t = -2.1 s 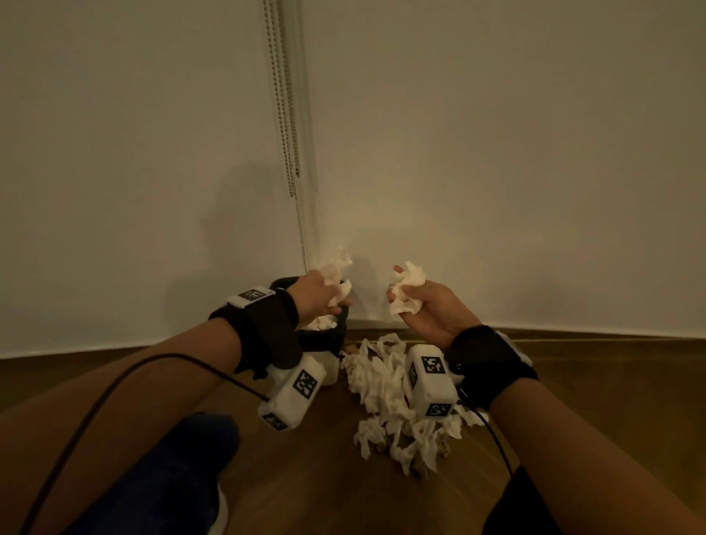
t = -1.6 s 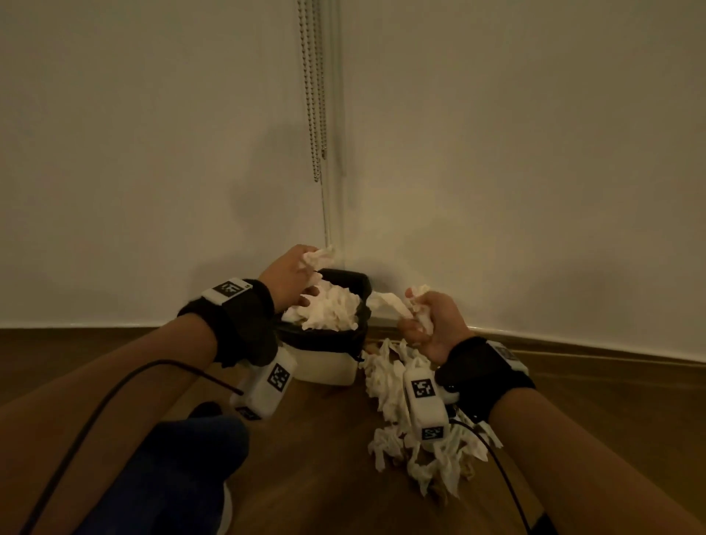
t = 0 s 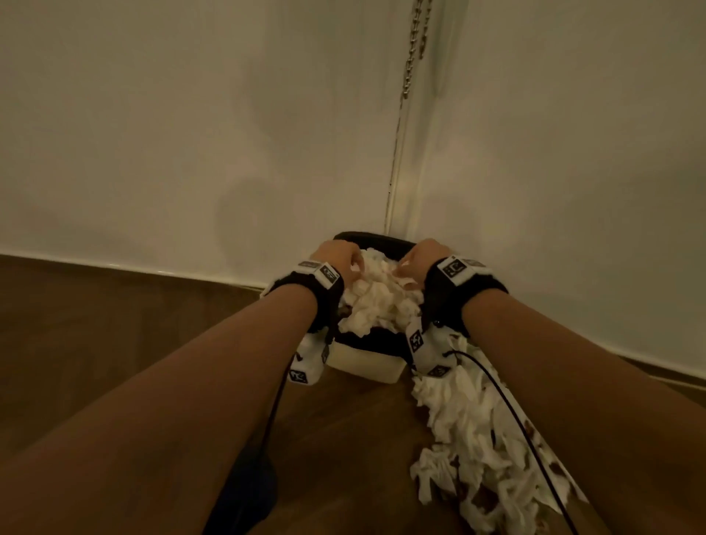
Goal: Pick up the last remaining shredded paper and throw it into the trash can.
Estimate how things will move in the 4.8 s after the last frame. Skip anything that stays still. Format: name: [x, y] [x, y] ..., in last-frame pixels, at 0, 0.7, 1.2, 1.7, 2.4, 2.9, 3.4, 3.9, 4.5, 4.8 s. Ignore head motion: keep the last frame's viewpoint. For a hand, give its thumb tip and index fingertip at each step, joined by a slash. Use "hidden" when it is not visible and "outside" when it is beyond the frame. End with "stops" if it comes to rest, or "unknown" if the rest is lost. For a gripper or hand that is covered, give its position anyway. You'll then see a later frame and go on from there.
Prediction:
small white paper scrap: [434, 470] [434, 470] [434, 470] [434, 470] [434, 470] [434, 470] [447, 473] [437, 479] [435, 476] [449, 475]
left hand: [360, 270]/[361, 267] [357, 269]/[346, 275] [359, 288]/[355, 279] [354, 246]/[357, 237] [480, 391]/[484, 391] [429, 472]/[447, 470] [455, 508]/[452, 471] [439, 483]/[442, 472] [431, 462]/[426, 460] [450, 481]/[440, 456]
right hand: [391, 271]/[398, 272] [360, 302]/[368, 294] [381, 290]/[387, 279] [460, 276]/[433, 244] [601, 439]/[576, 420] [544, 485]/[533, 478] [559, 516]/[553, 517] [485, 523]/[509, 527] outside/[522, 533] outside

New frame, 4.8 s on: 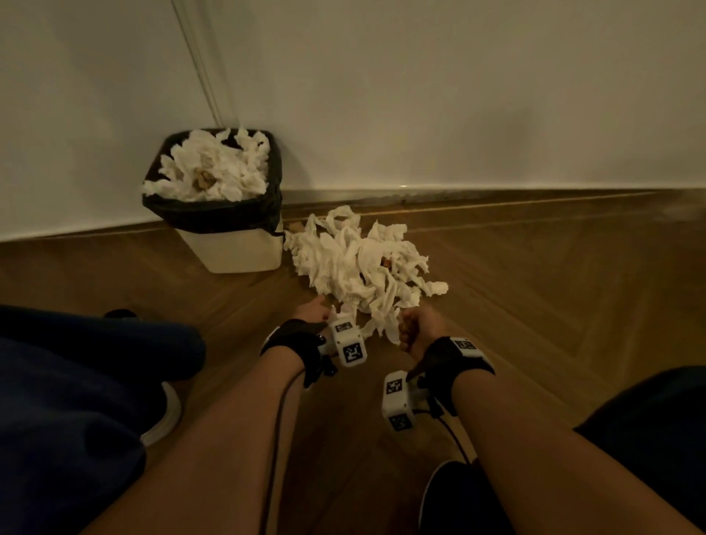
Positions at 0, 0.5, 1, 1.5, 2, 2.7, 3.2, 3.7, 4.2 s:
small white paper scrap: [332, 312] [307, 297] [256, 242] [187, 146] hidden hidden hidden hidden hidden
left hand: [328, 310]/[322, 302] [309, 286]/[309, 287] [270, 250]/[276, 242] [185, 142]/[179, 158] [219, 185]/[208, 179] [202, 172]/[195, 165] [306, 228]/[305, 212] [362, 368]/[366, 322] [362, 358]/[366, 344]
right hand: [406, 318]/[409, 319] [391, 286]/[380, 280] [331, 240]/[325, 225] [259, 149]/[262, 145] [225, 180]/[236, 157] [217, 173]/[230, 195] [350, 195]/[340, 198] [415, 298]/[418, 281] [397, 313]/[411, 299]

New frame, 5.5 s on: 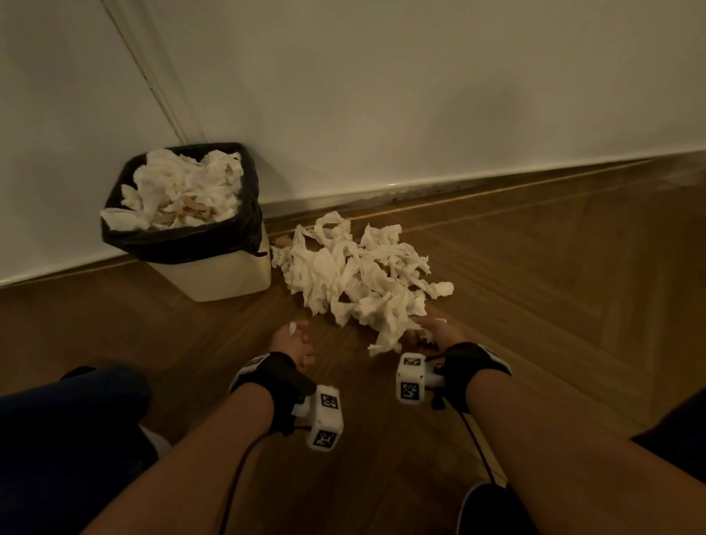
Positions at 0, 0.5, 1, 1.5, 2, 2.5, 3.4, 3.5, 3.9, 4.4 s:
white paper strip: [296, 330] [310, 347] [278, 304] [227, 208] hidden hidden hidden hidden hidden hidden
wad of white shredded paper: [397, 320] [404, 325] [407, 312] [332, 183] [190, 119] [206, 179] hidden hidden hidden hidden
left hand: [297, 335]/[308, 325] [312, 330]/[310, 323] [287, 304]/[290, 284] [233, 208]/[200, 199] [111, 136]/[115, 133] [171, 182]/[170, 171] unknown
right hand: [409, 317]/[408, 326] [430, 298]/[408, 310] [438, 284]/[426, 312] [333, 199]/[324, 175] [222, 108]/[223, 108] [213, 183]/[224, 192] [199, 225]/[211, 209] [194, 224]/[205, 191] [247, 170]/[245, 169] [393, 204]/[394, 206]

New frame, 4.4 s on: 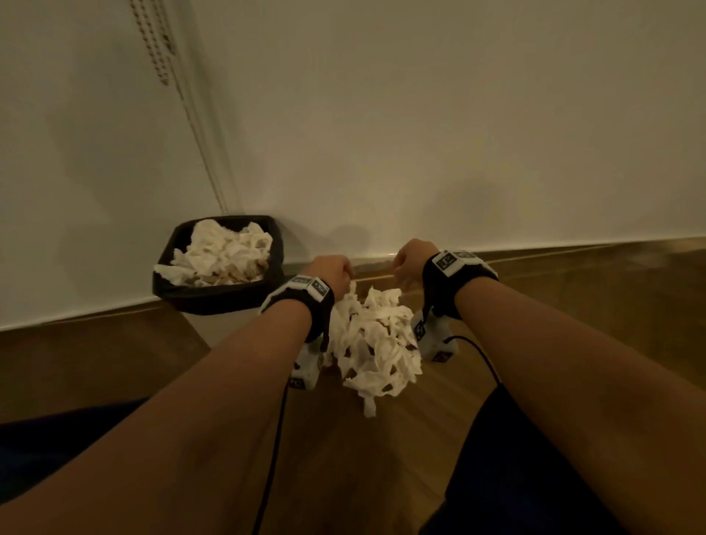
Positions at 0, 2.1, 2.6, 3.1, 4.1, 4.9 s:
wad of white shredded paper: hidden [337, 305] [325, 282] [316, 247] [206, 156] [197, 144]
wad of white shredded paper: hidden [395, 304] [389, 287] [414, 243] [286, 181] [304, 146]
left hand: [344, 274]/[353, 279] [327, 291]/[334, 293] [325, 288]/[306, 280] [287, 212]/[298, 231] [197, 167]/[202, 149] [207, 153]/[216, 144]
right hand: [395, 275]/[396, 276] [401, 292]/[394, 298] [395, 272]/[387, 282] [431, 213]/[412, 230] [299, 178]/[285, 170] [310, 164]/[298, 158]

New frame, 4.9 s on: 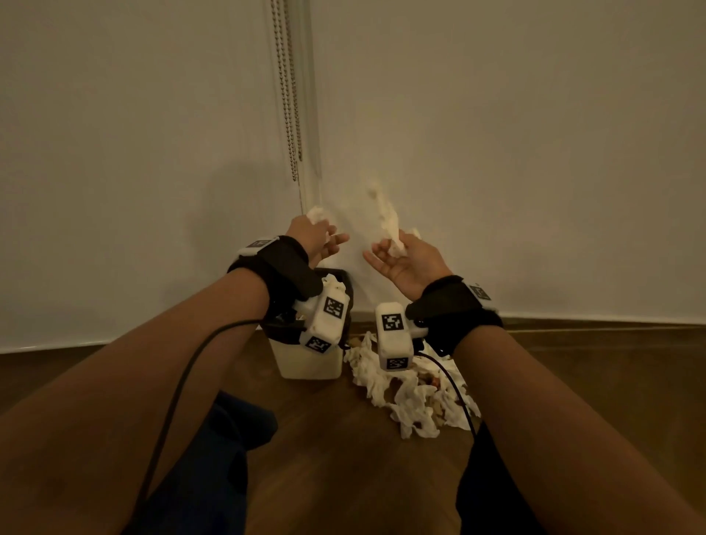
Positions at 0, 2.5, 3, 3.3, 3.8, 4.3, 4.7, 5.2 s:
wad of white shredded paper: [320, 220] [291, 294] hidden hidden hidden hidden hidden hidden
wad of white shredded paper: [389, 224] [322, 285] hidden hidden hidden hidden hidden hidden
left hand: [326, 226]/[330, 220] [285, 308]/[289, 303] [291, 318]/[291, 315] [292, 322]/[289, 318] [294, 307]/[294, 296] [388, 316]/[387, 318] [408, 379]/[412, 382] [406, 424]/[412, 402]
right hand: [392, 236]/[384, 231] [320, 304]/[323, 300] [303, 320]/[311, 318] [304, 333]/[311, 304] [326, 299]/[319, 287] [401, 319]/[396, 319] [456, 364]/[451, 366] [437, 407]/[427, 399]

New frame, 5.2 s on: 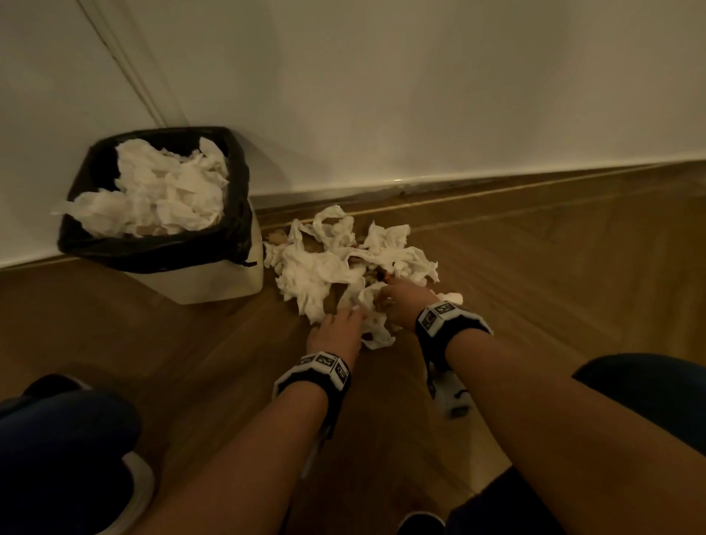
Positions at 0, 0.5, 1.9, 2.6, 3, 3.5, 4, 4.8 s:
crumpled white paper: [370, 317] [353, 330] [203, 184] [148, 200] hidden hidden hidden hidden
brown cardboard scrap: hidden hidden [259, 161] hidden hidden hidden hidden [204, 197]
left hand: [353, 339]/[359, 310] [346, 352]/[340, 343] [158, 194]/[172, 165] [115, 215]/[123, 212] [128, 217]/[139, 215] [131, 231]/[141, 239] [201, 229]/[197, 213] [346, 349]/[364, 333]
right hand: [391, 314]/[378, 303] [391, 317]/[389, 309] [241, 169]/[240, 144] [184, 219]/[172, 204] [172, 218]/[165, 212] [150, 228]/[178, 228] [274, 168]/[263, 171] [435, 275]/[426, 281]

